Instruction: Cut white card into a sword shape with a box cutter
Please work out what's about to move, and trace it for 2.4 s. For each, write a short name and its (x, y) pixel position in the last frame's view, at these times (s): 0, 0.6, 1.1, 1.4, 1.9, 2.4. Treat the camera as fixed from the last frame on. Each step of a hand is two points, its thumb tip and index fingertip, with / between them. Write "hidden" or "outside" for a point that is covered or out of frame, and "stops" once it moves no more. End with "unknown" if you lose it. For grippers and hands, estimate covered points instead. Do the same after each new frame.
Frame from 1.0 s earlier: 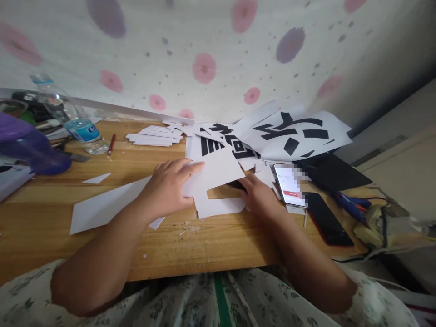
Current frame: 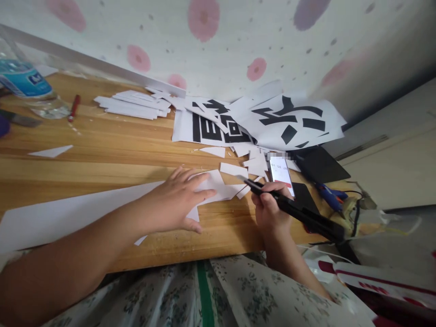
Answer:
black box cutter: (293, 209) (260, 224) (257, 224) (257, 225) (255, 228) (257, 246)
long white card strip: (123, 205) (132, 202) (132, 203) (132, 203) (132, 203) (128, 204)
left hand: (198, 228)/(213, 192) (204, 210)/(207, 203) (202, 204)/(208, 201) (201, 204)/(209, 200) (200, 201)/(209, 198) (197, 205)/(209, 200)
right hand: (261, 193)/(264, 191) (233, 202)/(229, 192) (230, 203)/(226, 193) (230, 204)/(225, 193) (229, 206)/(225, 195) (231, 220)/(226, 207)

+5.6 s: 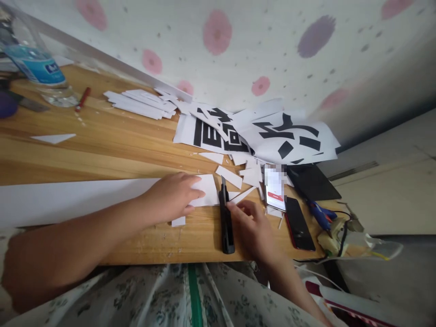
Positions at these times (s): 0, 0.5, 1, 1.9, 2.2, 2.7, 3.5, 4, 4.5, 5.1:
black box cutter: (226, 218) (218, 226) (224, 223) (237, 216) (235, 222) (238, 237) (235, 249) (237, 252) (230, 267) (248, 276)
long white card strip: (116, 194) (109, 196) (110, 195) (110, 195) (109, 196) (109, 195) (109, 196) (107, 195) (103, 196) (110, 205)
right hand: (243, 217)/(229, 205) (231, 210)/(225, 207) unknown

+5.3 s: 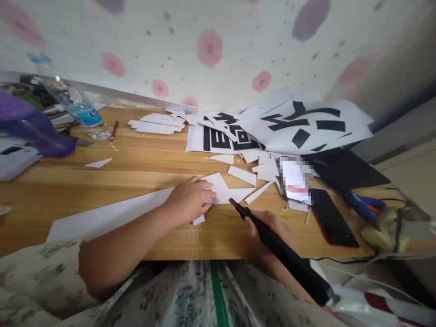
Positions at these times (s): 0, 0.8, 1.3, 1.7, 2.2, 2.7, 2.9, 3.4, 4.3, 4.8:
black box cutter: (279, 249) (248, 206) (247, 217) (278, 238) (264, 247) (264, 247) (264, 247) (264, 247) (258, 206) (246, 198)
long white card strip: (140, 208) (139, 206) (139, 208) (140, 207) (134, 187) (134, 192) (139, 187) (200, 171) (204, 171) (211, 170)
notched white card offcut: (199, 219) (199, 219) (199, 219) (199, 219) (199, 219) (199, 219) (199, 219) (166, 163) (222, 195) (185, 160)
left hand: (209, 203)/(215, 199) (210, 202)/(213, 200) (209, 202)/(215, 198) (207, 203)/(215, 198) (203, 191)/(213, 188) (213, 212)/(222, 213) (215, 212)/(229, 210) (192, 191)/(214, 166) (185, 178)/(205, 164) (196, 187)/(203, 174)
right hand: (248, 218)/(249, 213) (232, 196)/(231, 193) (232, 203)/(232, 199) (250, 209)/(250, 202) (252, 187)/(241, 180) (249, 210)/(236, 206) (252, 212)/(239, 209) (224, 229)/(223, 213) (254, 205)/(250, 181) (249, 210)/(240, 188)

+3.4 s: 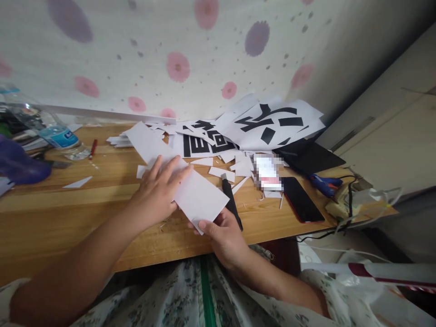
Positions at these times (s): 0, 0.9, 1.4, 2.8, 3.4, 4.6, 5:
black box cutter: (231, 202) (233, 199) (219, 193) (217, 198) (232, 194) (216, 194) (217, 192)
long white card strip: (176, 174) (183, 176) (187, 173) (184, 172) (185, 172) (184, 175) (182, 173)
notched white card offcut: (143, 172) (198, 194) (160, 166) stops
left hand: (173, 195)/(190, 170) (167, 184)/(185, 169) (179, 191)/(185, 179) (190, 217)/(199, 197) (189, 218)/(196, 201) (188, 204)/(192, 176) (175, 185)/(190, 176)
right hand: (197, 221)/(199, 208) (231, 199)/(226, 179) (226, 203)/(216, 185) (228, 195)/(225, 197) (242, 189)/(235, 193) (206, 199)/(215, 189) (211, 196)/(216, 192)

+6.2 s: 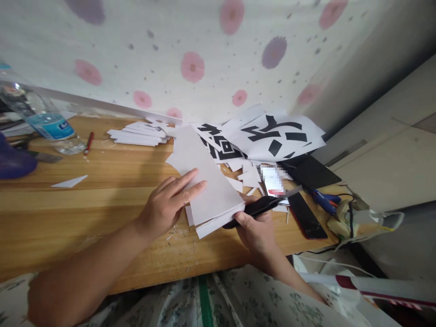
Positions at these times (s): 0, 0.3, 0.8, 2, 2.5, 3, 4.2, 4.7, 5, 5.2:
black box cutter: (258, 207) (251, 208) (257, 215) (280, 205) (252, 231) (243, 227) (241, 230) (240, 238) (246, 248) (251, 257)
long white card strip: (201, 174) (194, 167) (191, 164) (191, 180) (187, 178) stops
short white card strip: (219, 223) (216, 219) (218, 252) (195, 224) (193, 214) (190, 205) stops
left hand: (186, 195)/(207, 182) (181, 188)/(204, 177) (179, 187)/(200, 177) (183, 212)/(200, 208) (198, 221)/(204, 216) (198, 225)/(203, 216) (198, 228)/(203, 217) (199, 227)/(203, 215) stops
right hand: (235, 214)/(235, 204) (231, 208)/(230, 201) (238, 233)/(232, 220) (276, 207)/(255, 192) (221, 214)/(219, 203) (218, 215)/(214, 206) (217, 216)/(213, 207) (220, 224)/(213, 213) (226, 232)/(217, 221) (228, 236)/(220, 225)

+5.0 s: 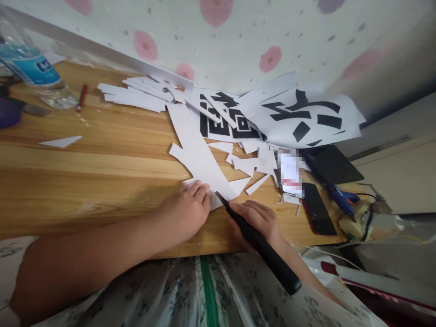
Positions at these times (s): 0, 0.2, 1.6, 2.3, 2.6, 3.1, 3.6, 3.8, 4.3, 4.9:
black box cutter: (258, 241) (263, 251) (279, 272) (255, 222) (253, 222) (252, 224) (260, 247) (270, 260) (289, 254) (250, 225)
long white card strip: (196, 154) (196, 154) (196, 154) (196, 154) (196, 154) (196, 154) (196, 154) (196, 154) (199, 156) (208, 167)
short white card strip: (193, 183) (193, 183) (192, 183) (195, 183) (195, 182) (194, 183) (191, 182) (191, 182) (201, 204) hidden
left hand: (203, 207)/(209, 194) (203, 206)/(208, 194) (202, 207)/(208, 195) (203, 208)/(211, 194) (203, 208)/(210, 194) (205, 207)/(210, 195) (206, 209)/(208, 198) (204, 209)/(207, 198) (209, 214)/(212, 184) (212, 213)/(219, 197)
right hand: (235, 219)/(228, 208) (237, 224)/(230, 212) (251, 238)/(246, 228) (229, 204)/(228, 193) (228, 203)/(225, 193) (226, 205)/(223, 194) (235, 221)/(228, 210) (240, 231)/(233, 220) (257, 228)/(259, 212) (262, 207)/(253, 196)

